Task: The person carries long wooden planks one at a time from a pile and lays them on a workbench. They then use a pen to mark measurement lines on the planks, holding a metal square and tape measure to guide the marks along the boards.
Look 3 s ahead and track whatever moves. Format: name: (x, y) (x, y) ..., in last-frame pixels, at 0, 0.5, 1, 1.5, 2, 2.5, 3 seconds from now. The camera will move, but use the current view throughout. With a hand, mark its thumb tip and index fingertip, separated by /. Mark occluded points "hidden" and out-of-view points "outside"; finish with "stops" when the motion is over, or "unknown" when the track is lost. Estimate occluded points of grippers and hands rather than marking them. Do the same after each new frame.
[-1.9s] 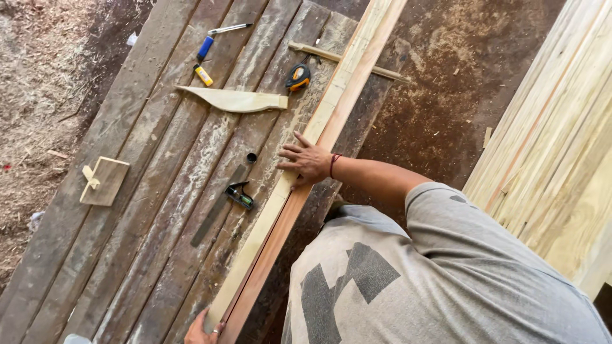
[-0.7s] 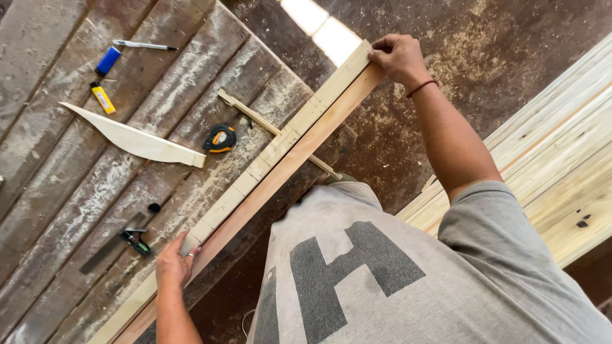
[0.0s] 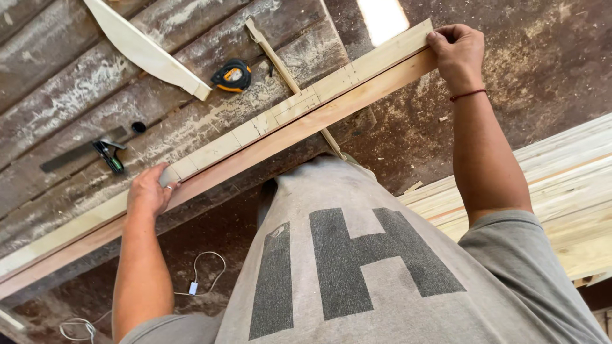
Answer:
long pale plank with pen marks: (212, 153) (216, 150) (209, 150) (207, 147) (172, 161) (221, 146) (217, 151)
left hand: (176, 184)/(165, 165) (176, 182)/(166, 162) (177, 180)/(167, 158) (180, 171)/(171, 149) (236, 136)/(218, 120) (275, 101)/(263, 108) (273, 110)/(262, 116)
right hand: (431, 33)/(433, 34) (429, 33)/(433, 35) (432, 27)/(434, 26) (431, 13)/(438, 10) (425, 9)/(430, 4) (432, 22)/(434, 22) (456, 5)/(440, 13)

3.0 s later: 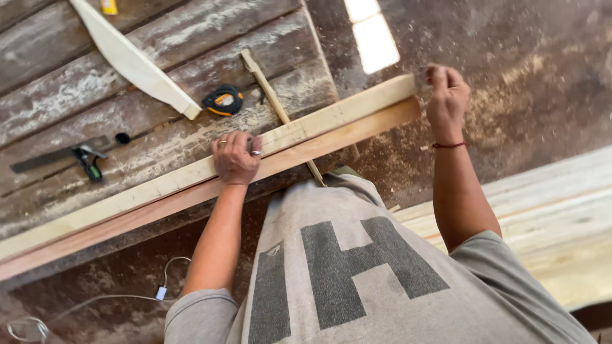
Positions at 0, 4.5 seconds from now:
right hand: (438, 63)/(425, 66) (321, 134)/(329, 137)

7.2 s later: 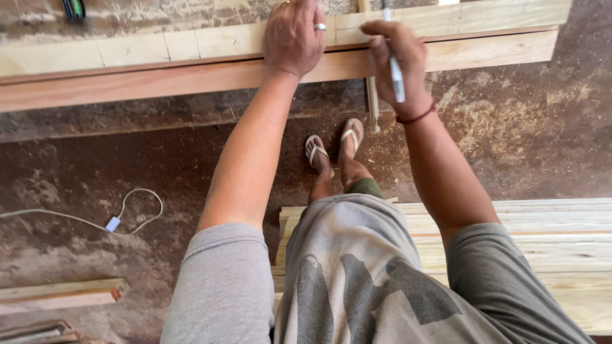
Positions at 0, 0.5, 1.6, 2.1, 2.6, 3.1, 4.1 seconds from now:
long pale plank with pen marks: (249, 41) (249, 41) (264, 44) (261, 44) (261, 44) (248, 44) (218, 46)
white pen with black tip: (393, 59) (383, 56) (356, 85) (354, 85) (355, 90) (317, 84) (247, 87)
left hand: (316, 3)/outside outside (188, 3)/(187, 9) (184, 2)/(186, 8) (185, 0)/(188, 13) (192, 2)/(190, 15) outside/(201, 17)
right hand: (376, 33)/(369, 29) (368, 38)/(365, 31) (336, 66)/(347, 71) (336, 66)/(345, 72) (333, 73)/(343, 82) (298, 67)/(306, 71) (227, 72)/(233, 75)

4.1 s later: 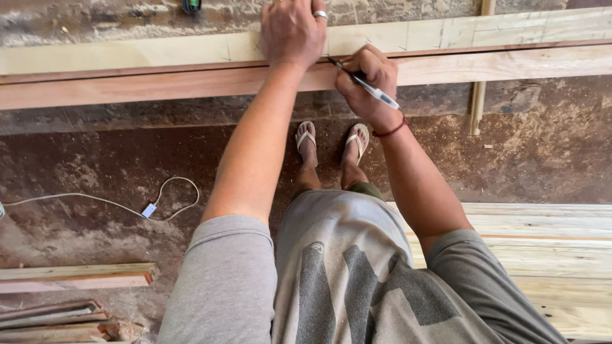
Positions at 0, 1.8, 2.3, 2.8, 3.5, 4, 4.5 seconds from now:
long pale plank with pen marks: (330, 41) (280, 44) (273, 45) (266, 46) (256, 46) (238, 48) (222, 49)
white pen with black tip: (364, 84) (390, 70) (343, 90) (342, 89) (327, 99) (283, 90) (280, 91)
left hand: outside/(313, 11) outside unknown
right hand: (344, 69)/(353, 71) (371, 49)/(377, 53) (324, 74)/(330, 76) (324, 73)/(330, 75) (307, 83)/(315, 90) (265, 70)/(268, 75) (263, 72)/(266, 77)

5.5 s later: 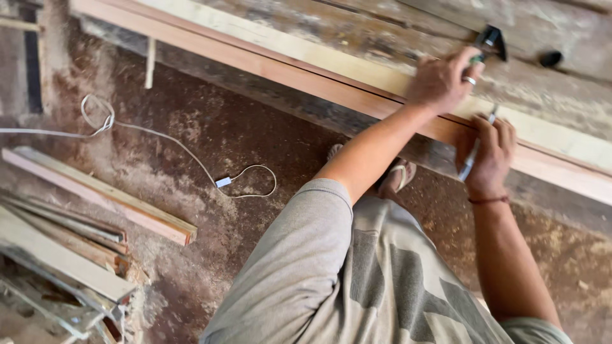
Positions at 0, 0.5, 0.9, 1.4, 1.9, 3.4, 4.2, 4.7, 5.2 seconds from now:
long pale plank with pen marks: (368, 75) (291, 50) (256, 40) (283, 49) (245, 37) (243, 36) (242, 36) (231, 33) (226, 32)
white pen with black tip: (477, 145) (427, 144) (389, 143) (346, 141) (301, 100) (291, 94) (292, 94) (265, 82) (261, 79)
left hand: (477, 63)/(472, 53) (243, 3)/(236, 7) (234, 17)/(228, 26) (228, 11)/(223, 24) (227, 13)/(224, 25) (226, 13)/(224, 26) (227, 14)/(225, 26) (227, 11)/(225, 25) (224, 12)/(226, 11)

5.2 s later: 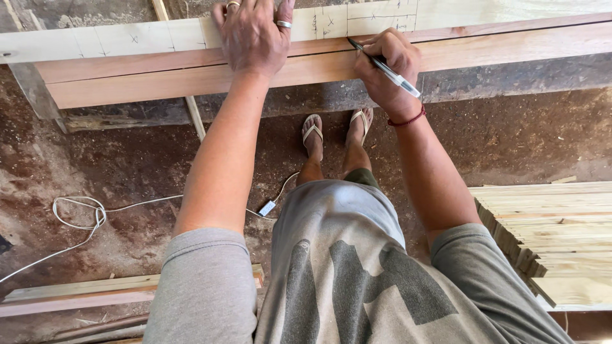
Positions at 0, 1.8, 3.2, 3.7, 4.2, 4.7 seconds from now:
long pale plank with pen marks: (301, 25) (298, 24) (216, 33) stops
white pen with black tip: (384, 68) (361, 67) (385, 55) (335, 80) (324, 78) (330, 77)
left hand: outside outside/(275, 1) outside/(149, 5) outside/(149, 10) outside/(144, 9) outside/(149, 14)
right hand: (363, 51)/(373, 52) (339, 51)/(350, 54) (372, 18)/(367, 3) (320, 58)/(323, 62) (309, 58)/(315, 62) (314, 59)/(321, 67)

